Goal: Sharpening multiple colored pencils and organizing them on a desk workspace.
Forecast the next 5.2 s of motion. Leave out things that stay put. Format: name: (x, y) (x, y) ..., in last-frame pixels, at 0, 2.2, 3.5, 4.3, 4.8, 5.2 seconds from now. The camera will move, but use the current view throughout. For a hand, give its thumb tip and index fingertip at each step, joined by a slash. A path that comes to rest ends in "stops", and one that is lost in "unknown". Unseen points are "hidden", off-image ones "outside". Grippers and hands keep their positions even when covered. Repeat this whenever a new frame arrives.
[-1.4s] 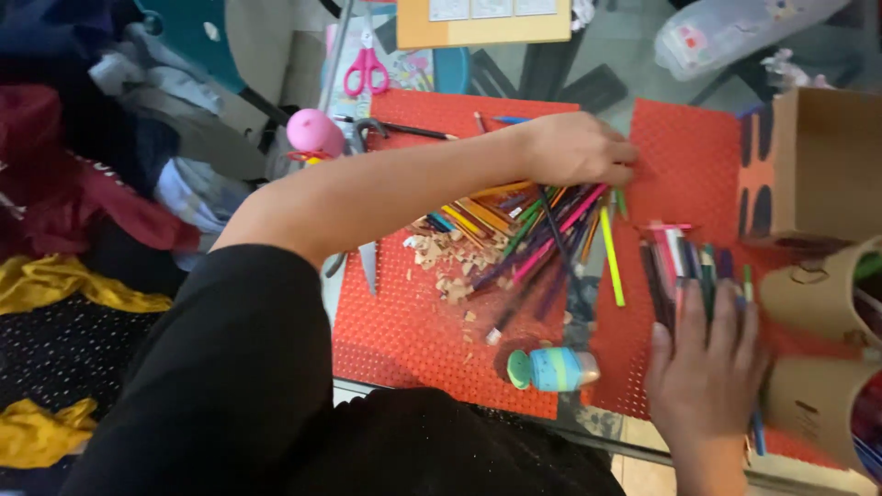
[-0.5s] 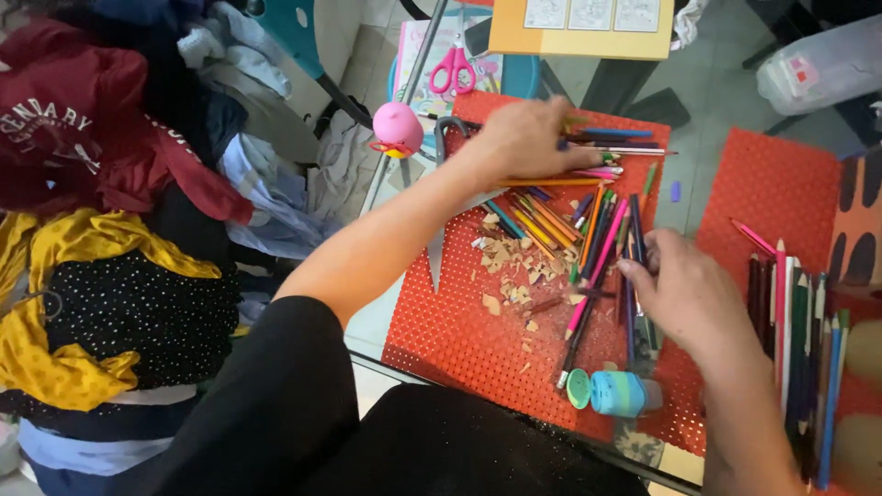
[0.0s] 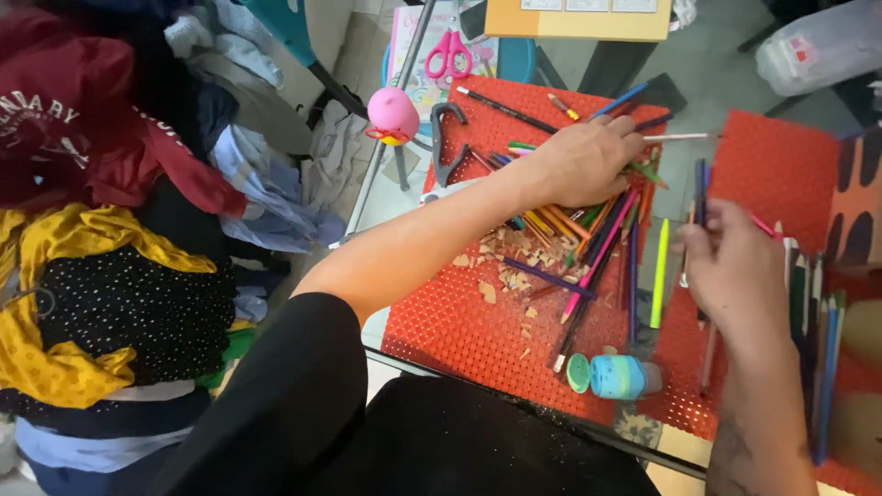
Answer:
bunch of green, lilac and dark pencils: hidden (554, 159) (554, 159) (554, 159) (536, 157) (575, 164)
left hand: (627, 181)/(635, 152) outside (755, 214)/(781, 187) (656, 159)/(680, 112) (453, 201)/(454, 199) (456, 205)/(465, 211)
right hand: (685, 229)/(695, 214) outside (739, 381)/(750, 363) (641, 251)/(655, 246) (547, 184)/(556, 147) (588, 187)/(608, 175)

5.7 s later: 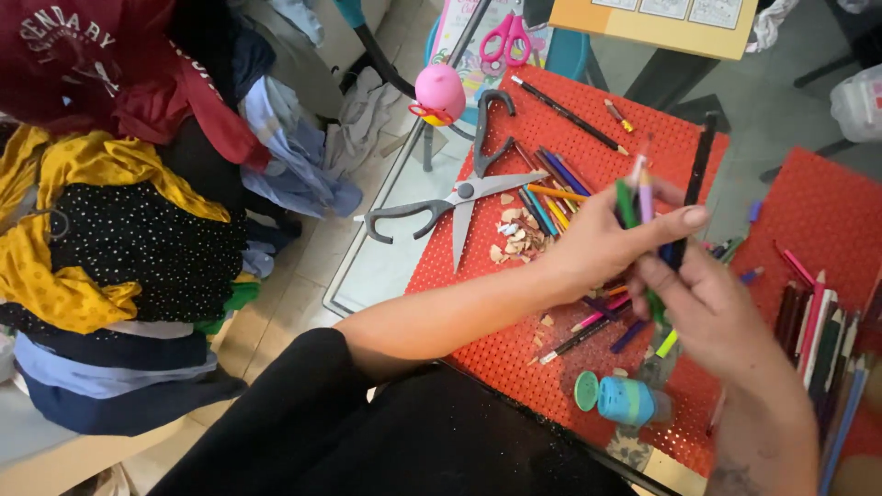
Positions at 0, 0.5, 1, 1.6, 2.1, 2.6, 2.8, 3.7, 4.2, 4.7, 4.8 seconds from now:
large gray-handled scissors: (464, 190) (464, 190) (464, 190) (464, 190) (464, 190) (464, 190) (464, 190) (464, 190) (464, 190) (466, 203) (453, 207)
bunch of green, lilac and dark pencils: (644, 220) (631, 240) (632, 232) (689, 212) outside outside outside outside hidden hidden hidden
left hand: (700, 206)/(682, 208) (643, 175)/(666, 211) (654, 180)/(655, 220) (728, 214)/(702, 239) outside outside outside outside (565, 208)/(574, 173) (464, 230)/(461, 186) (448, 231)/(444, 194)
right hand: (649, 260)/(634, 265) (668, 258)/(642, 258) (670, 270)/(631, 286) (714, 267)/(740, 274) outside outside outside unknown

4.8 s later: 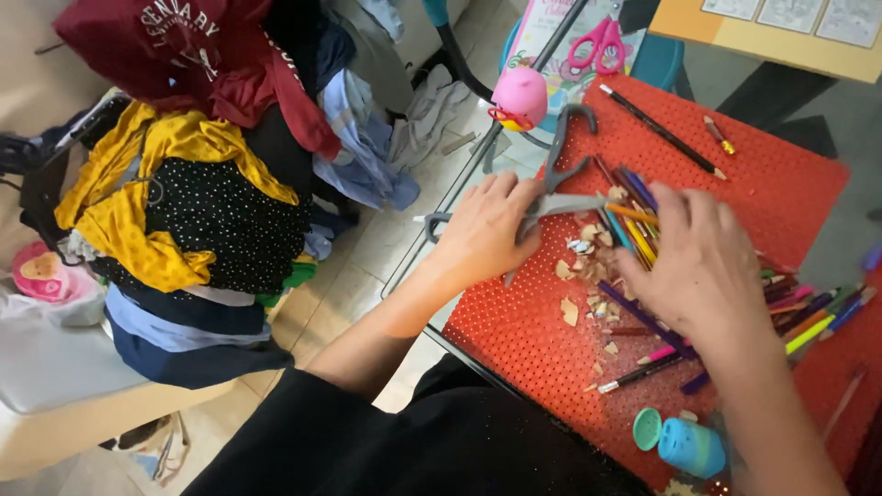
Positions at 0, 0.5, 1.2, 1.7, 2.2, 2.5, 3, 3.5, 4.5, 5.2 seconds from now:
large gray-handled scissors: (543, 205) (491, 230) (447, 254) (447, 254) (447, 254) (447, 254) (517, 210) (704, 194) (706, 188) (728, 199)
round pink toy: (520, 96) (473, 113) (400, 226) (400, 226) hidden hidden hidden hidden hidden hidden
long orange pencil: (634, 214) (647, 245) hidden hidden hidden hidden (872, 266) stops
reddish-brown pencil: hidden hidden hidden hidden hidden hidden (741, 256) (754, 287) (741, 280) (734, 283)
short yellow pencil: hidden hidden (671, 238) hidden hidden hidden (815, 146) stops
left hand: (536, 229)/(539, 190) (495, 243)/(486, 218) (612, 214)/(621, 192) (595, 287)/(596, 267) (423, 173)/(403, 155) (491, 247)/(465, 197) (521, 227)/(492, 208) (708, 219)/(655, 204) (698, 249)/(677, 218) (712, 261)/(686, 225)
right hand: (616, 252)/(665, 183) (647, 259)/(691, 223) (668, 234)/(684, 222) unknown

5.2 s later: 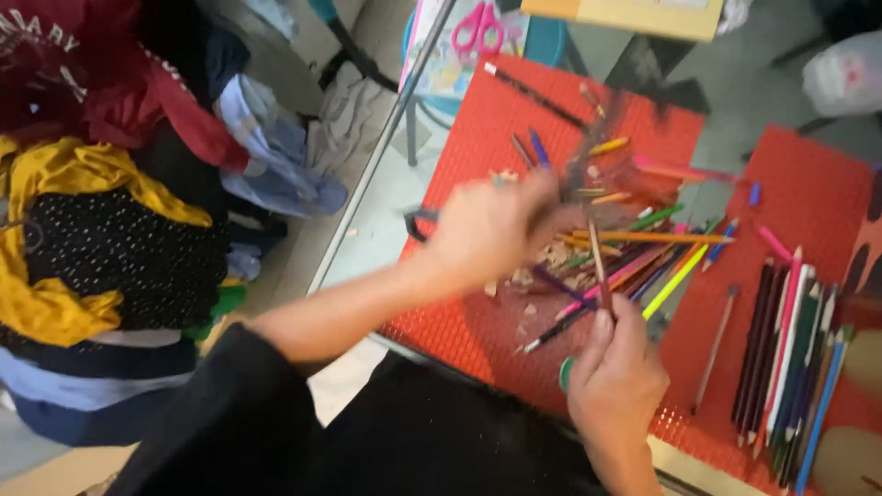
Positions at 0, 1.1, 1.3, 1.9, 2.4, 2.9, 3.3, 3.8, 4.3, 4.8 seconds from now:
large gray-handled scissors: (568, 200) (551, 204) (546, 198) (552, 224) (467, 175) (451, 191) stops
long orange pencil: (655, 237) (655, 237) (655, 237) (655, 237) (655, 237) (655, 237) (655, 237) (655, 237) (655, 237) (695, 239)
reddish-brown pencil: (599, 266) (592, 275) (598, 266) (588, 281) (615, 254) (599, 240) (583, 240) (585, 248) (655, 272) (862, 323)
left hand: (570, 252)/(548, 224) (563, 235)/(528, 221) (559, 237)/(533, 215) (564, 235)/(532, 222) (489, 172)/(455, 161) (596, 251)/(598, 254) (600, 266)/(600, 262) (573, 204)/(580, 223) (648, 239)/(648, 242) (644, 244)/(650, 233)
right hand: (598, 323)/(609, 302) (597, 329)/(606, 308) (599, 327)/(612, 307) (592, 326)/(605, 303) (616, 318)/(619, 302) (604, 307)/(610, 290) (598, 302)/(610, 287) (598, 295)/(599, 299) (641, 318)/(677, 270) (790, 364)/(853, 341)

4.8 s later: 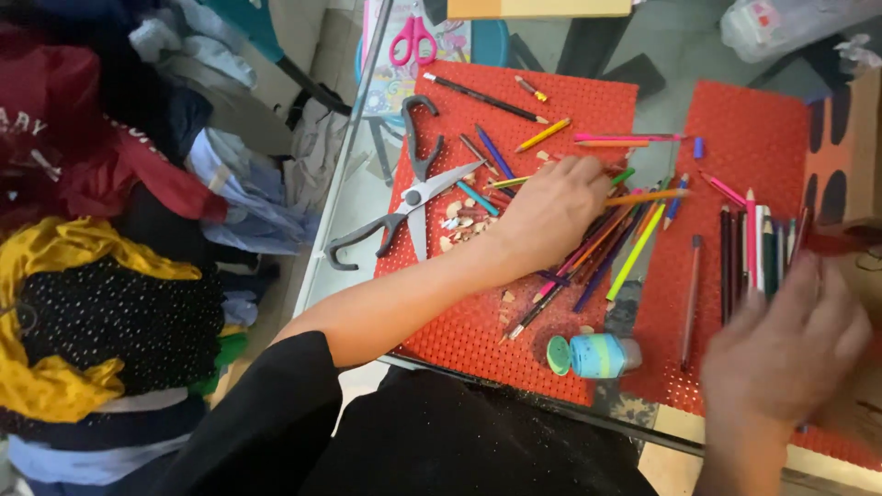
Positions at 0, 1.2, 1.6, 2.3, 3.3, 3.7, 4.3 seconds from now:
large gray-handled scissors: (412, 197) (477, 202) (482, 203) (496, 245) (483, 235) (482, 239) (478, 260)
long orange pencil: (637, 198) (554, 237) (549, 243) (553, 261) stops
reddish-brown pencil: (798, 248) (688, 236) stops
left hand: (592, 213)/(594, 202) (500, 227)/(467, 201) (504, 226)/(473, 205) (499, 236)/(475, 214) (504, 237)/(471, 217) (510, 239)/(480, 217) (514, 247)/(477, 224)
right hand: (754, 302)/(805, 267) (560, 276)/(563, 269) (558, 284)/(564, 272) (558, 292)/(561, 284) stops

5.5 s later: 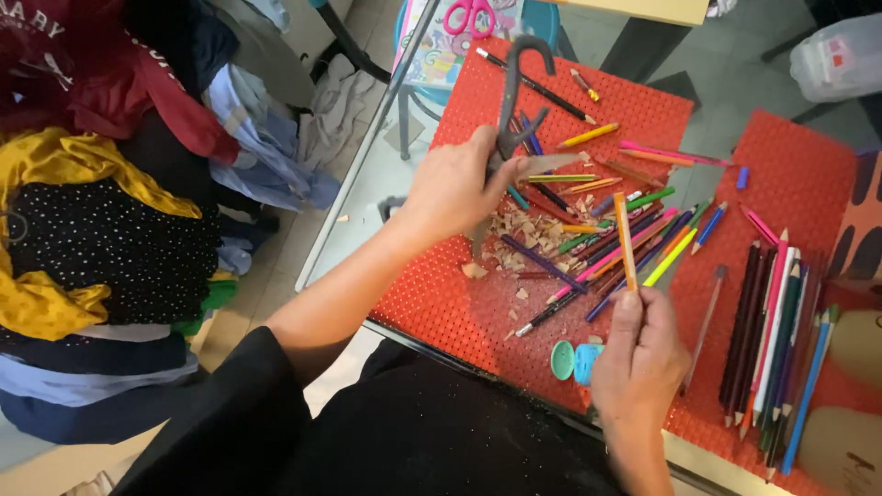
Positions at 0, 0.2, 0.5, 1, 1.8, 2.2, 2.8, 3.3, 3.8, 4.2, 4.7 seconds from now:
blue pencil sharpener with green lid: (583, 362) (583, 362) (583, 362) (583, 362) (583, 362) (615, 353) (659, 322) (669, 337) (615, 351) (626, 347) (637, 352)
long orange pencil: (626, 244) (619, 242) (601, 239) (606, 256) (602, 253) (572, 230) (572, 251) (570, 274) (550, 318) (560, 326) (572, 268)
left hand: (524, 168)/(492, 152) (550, 186)/(527, 164) (615, 254)/(616, 256) (596, 220)/(601, 234) (559, 200)/(572, 215) (526, 167)/(541, 185) (529, 207)/(538, 212) (555, 232)/(538, 240) (515, 318)/(519, 313) (544, 312)/(539, 313) (539, 278)/(552, 245)
right hand: (629, 299)/(627, 298) (625, 294)/(622, 290) (617, 298)/(618, 287) (623, 301)/(627, 290) (647, 312)/(638, 293) (580, 376)/(613, 324) (603, 320)/(669, 310) (622, 324)/(676, 322) (566, 373)/(597, 333) (593, 361)/(611, 335) (597, 347)/(626, 332)

